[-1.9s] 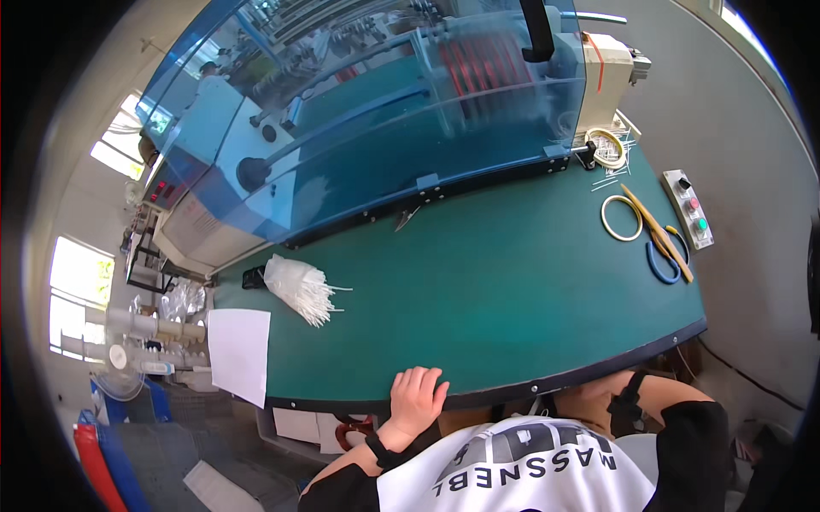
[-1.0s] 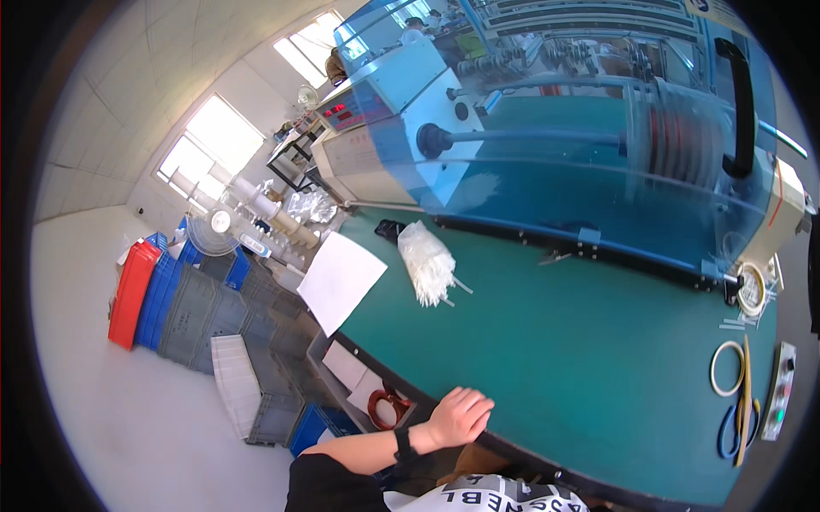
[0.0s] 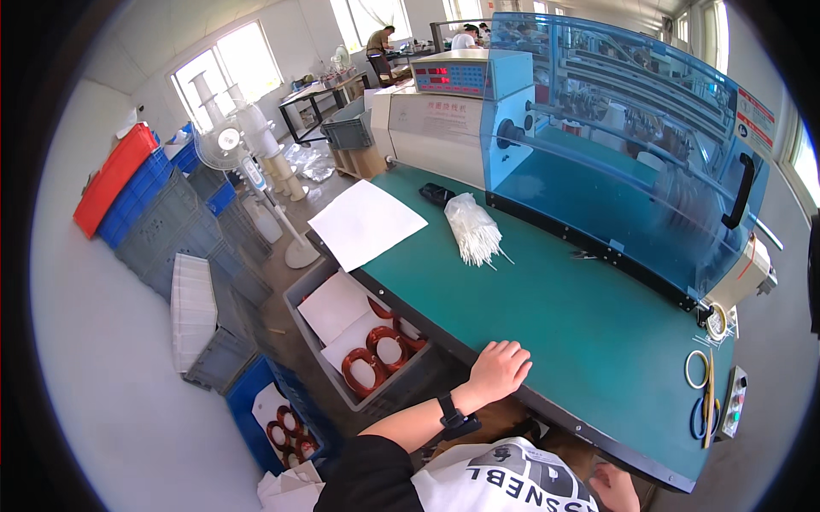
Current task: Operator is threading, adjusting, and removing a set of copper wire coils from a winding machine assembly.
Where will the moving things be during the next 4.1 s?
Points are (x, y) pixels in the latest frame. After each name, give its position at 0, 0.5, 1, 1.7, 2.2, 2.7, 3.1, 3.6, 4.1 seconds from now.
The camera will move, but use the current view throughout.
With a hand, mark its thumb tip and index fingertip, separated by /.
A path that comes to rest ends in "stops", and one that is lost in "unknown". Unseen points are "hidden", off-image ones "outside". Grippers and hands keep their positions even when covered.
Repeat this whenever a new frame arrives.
roll of pale tape: (697, 370) (697, 370) (697, 370) (697, 370) (674, 356) (612, 331) (610, 334) (603, 338) (603, 338)
left hand: (527, 364)/(525, 358) (524, 358)/(519, 360) (521, 358)/(515, 366) (508, 357)/(509, 359) (527, 370)/(529, 361) (597, 345)/(594, 342) (594, 351)/(593, 346) (512, 460)/(519, 458) (499, 473)/(510, 477)
right hand: (595, 475)/(599, 466) (629, 408)/(627, 409) (629, 413)/(628, 416) (620, 418)/(621, 415) (658, 374)/(667, 363) (654, 346)/(650, 347) stops

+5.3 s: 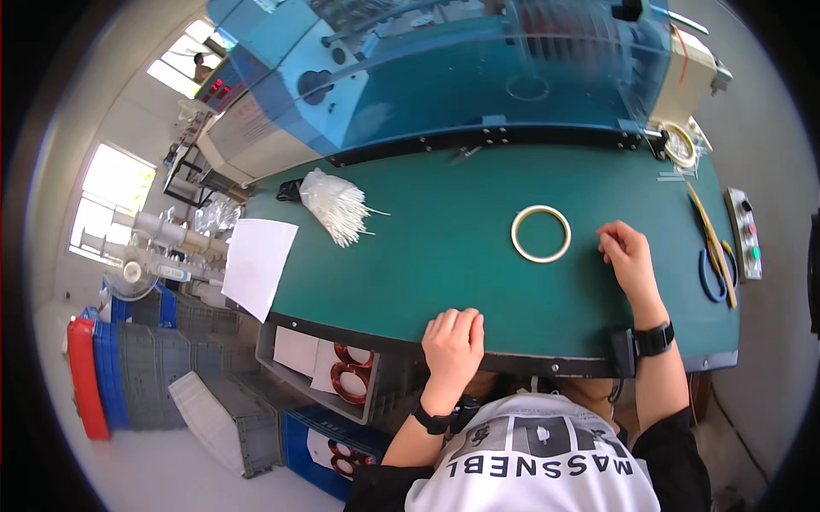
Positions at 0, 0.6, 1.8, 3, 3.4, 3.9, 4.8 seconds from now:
blue transparent safety cover: (448, 67) (448, 67) (448, 67) (448, 67) (420, 24) (233, 113) (218, 80)
blue-handled scissors: (714, 256) (714, 256) (714, 256) (709, 236) (707, 231) (710, 237) outside
left hand: (477, 317)/(475, 316) (483, 314)/(479, 316) (472, 316)/(470, 314) (582, 115)/(576, 83) outside (262, 75)/(254, 82) outside
right hand: (604, 234)/(599, 236) (604, 232)/(599, 235) (614, 228)/(608, 230) (695, 267)/(713, 235) (696, 267)/(712, 236) (708, 272)/(716, 237) (630, 7)/outside

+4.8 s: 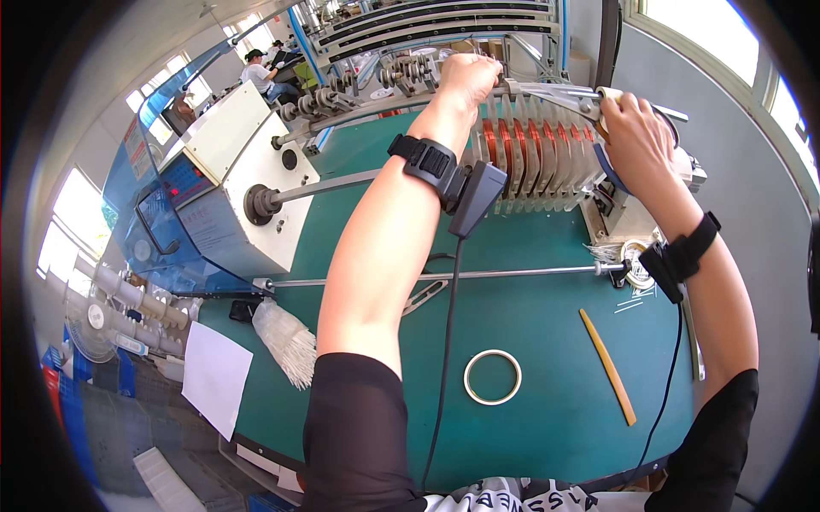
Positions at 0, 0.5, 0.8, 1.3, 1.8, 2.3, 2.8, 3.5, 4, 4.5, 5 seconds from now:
roll of pale tape: (492, 376) (492, 376) (492, 376) (494, 375) (425, 340) stops
blue-handled scissors: (583, 109) (595, 97) (667, 328) (675, 354) stops
long yellow tapered stick: (609, 366) (609, 366) (609, 366) (601, 353) (610, 266) (672, 241) (644, 268) (641, 304) (617, 302) (591, 247) (582, 196)
white-sleeved wire lead: hidden hidden hidden hidden hidden hidden (455, 193) (445, 200) (430, 193) (443, 207) (438, 207)
left hand: (502, 68)/(505, 79) (472, 80)/(471, 85) (451, 184)/(449, 184) (501, 394)/(495, 380) (507, 275)/(502, 261) (477, 160)/(480, 147) (445, 196)/(442, 193) (430, 221)/(431, 215) (403, 213)/(407, 213) (412, 221)/(416, 215) (406, 220)/(411, 215)
right hand: (613, 125)/(613, 105) (607, 115)/(616, 104) (661, 342)/(671, 325) (602, 362)/(614, 356) (613, 227)/(609, 216) (673, 225)/(648, 207) (639, 259)/(603, 240) (594, 280)/(587, 276) (584, 269)/(573, 250) (611, 239)/(600, 209) (589, 199)/(586, 188)

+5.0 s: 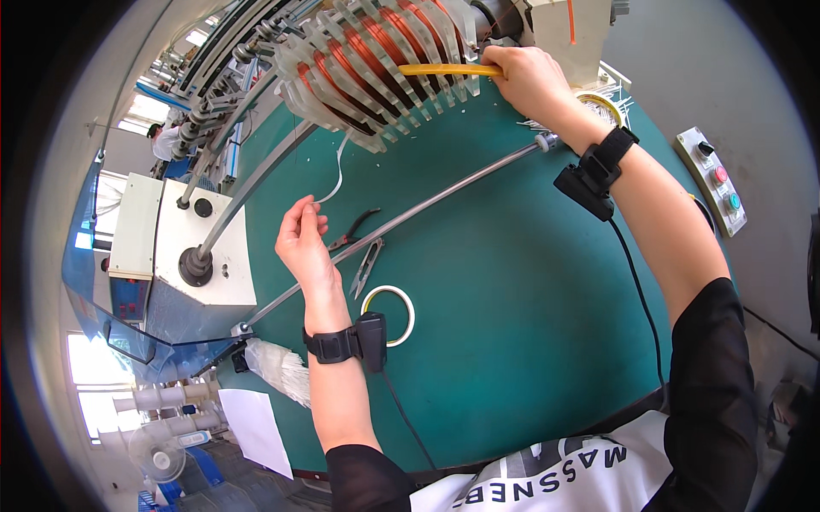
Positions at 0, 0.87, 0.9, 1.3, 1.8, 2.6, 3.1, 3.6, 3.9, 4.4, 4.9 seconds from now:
long yellow tapered stick: (480, 70) (520, 85) (519, 86) (520, 84) (518, 80) (551, 39) (497, 11) (485, 10) outside (583, 117) (555, 121)
clear winding form with copper coils: (382, 67) (382, 67) (382, 67) (382, 67) (382, 67) (382, 67) (373, 56) stops
white-sleeved wire lead: (340, 169) (384, 162) (384, 163) (395, 150) (396, 134) (329, 124) stops
white-sleeved wire lead: hidden hidden hidden hidden hidden (467, 60) (470, 60) (472, 61) (473, 61) (431, 59) (432, 62)
left hand: (306, 205)/(310, 196) (420, 159)/(427, 152) (421, 157)/(428, 149) (426, 142)/(432, 137) (425, 129)/(425, 126) (462, 94)/(466, 87) (456, 99)/(450, 94) (479, 105)/(472, 102) (489, 78)/(484, 75) (412, 80)/(406, 91) (422, 76)/(417, 86)
right hand: (495, 71)/(484, 60) (535, 88)/(526, 77) (534, 86)/(527, 77) (537, 92)/(530, 83) (534, 91)/(528, 82) (538, 1)/(497, 32) (456, 7)/(434, 12) (443, 3)/(418, 4) outside (503, 71)/(499, 58) (481, 75)/(477, 65)

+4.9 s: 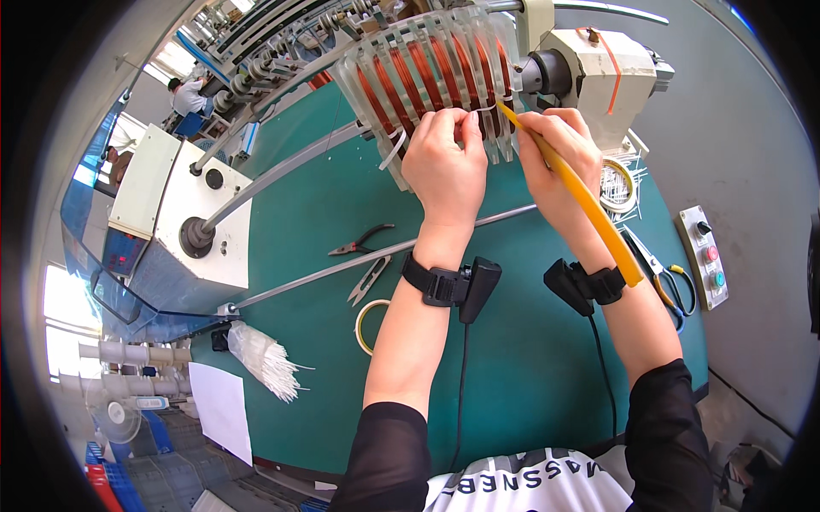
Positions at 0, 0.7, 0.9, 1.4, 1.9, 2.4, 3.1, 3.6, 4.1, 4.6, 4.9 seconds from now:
long yellow tapered stick: (579, 189) (577, 197) (564, 195) (566, 195) (553, 196) (562, 191) (574, 219) (565, 210) (522, 199) (509, 201) (525, 205)
white-sleeved wire lead: (393, 147) (393, 147) (393, 147) (393, 147) (393, 147) (381, 143) (410, 150) (408, 152) (430, 126) (433, 124) (440, 123)
left hand: (470, 115)/(462, 123) (448, 116)/(441, 126) (456, 116)/(448, 127) (451, 117)/(445, 127) (456, 115)/(452, 125) (421, 146)/(394, 136) (436, 174)/(432, 164) (441, 173)/(437, 167) (481, 144)/(483, 137) (468, 145)/(466, 132) (479, 139)/(475, 125)
right hand: (526, 132)/(525, 122) (520, 142)/(519, 132) (512, 140)/(511, 129) (514, 142)/(513, 131) (496, 144)/(493, 131) (508, 142)/(504, 132) (507, 167)/(498, 147) (496, 165)/(488, 147) (457, 161)/(451, 147) (452, 156)/(441, 143) (466, 161)/(461, 148)

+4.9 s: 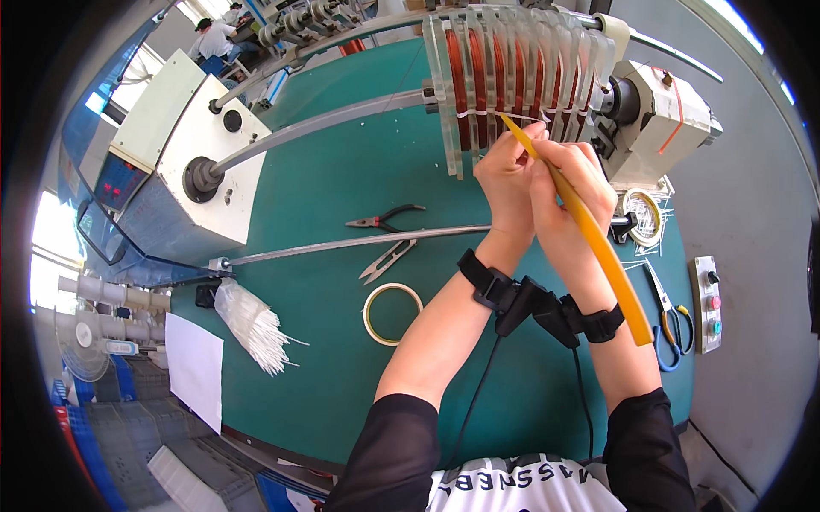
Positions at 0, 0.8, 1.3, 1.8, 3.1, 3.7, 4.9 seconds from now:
long yellow tapered stick: (587, 223) (604, 224) (640, 232) (644, 223) (606, 219) (688, 292) (620, 294)
metal thread snips: (388, 260) (388, 260) (388, 260) (388, 260) (388, 260) (388, 260) (517, 276)
white-sleeved wire lead: (510, 116) (508, 112) (508, 112) (508, 115) (484, 111) hidden hidden
left hand: (541, 144)/(540, 128) (512, 151)/(509, 139) (513, 151)/(497, 133) (519, 134)/(515, 120) (518, 157)/(520, 133) (563, 169)/(543, 125) (457, 174)/(444, 149)
right hand: (538, 163)/(538, 149) (557, 163)/(557, 147) (592, 170)/(593, 155) (596, 164)/(595, 152) (556, 159)/(559, 146) (635, 265)/(631, 254) (532, 283)/(527, 278)

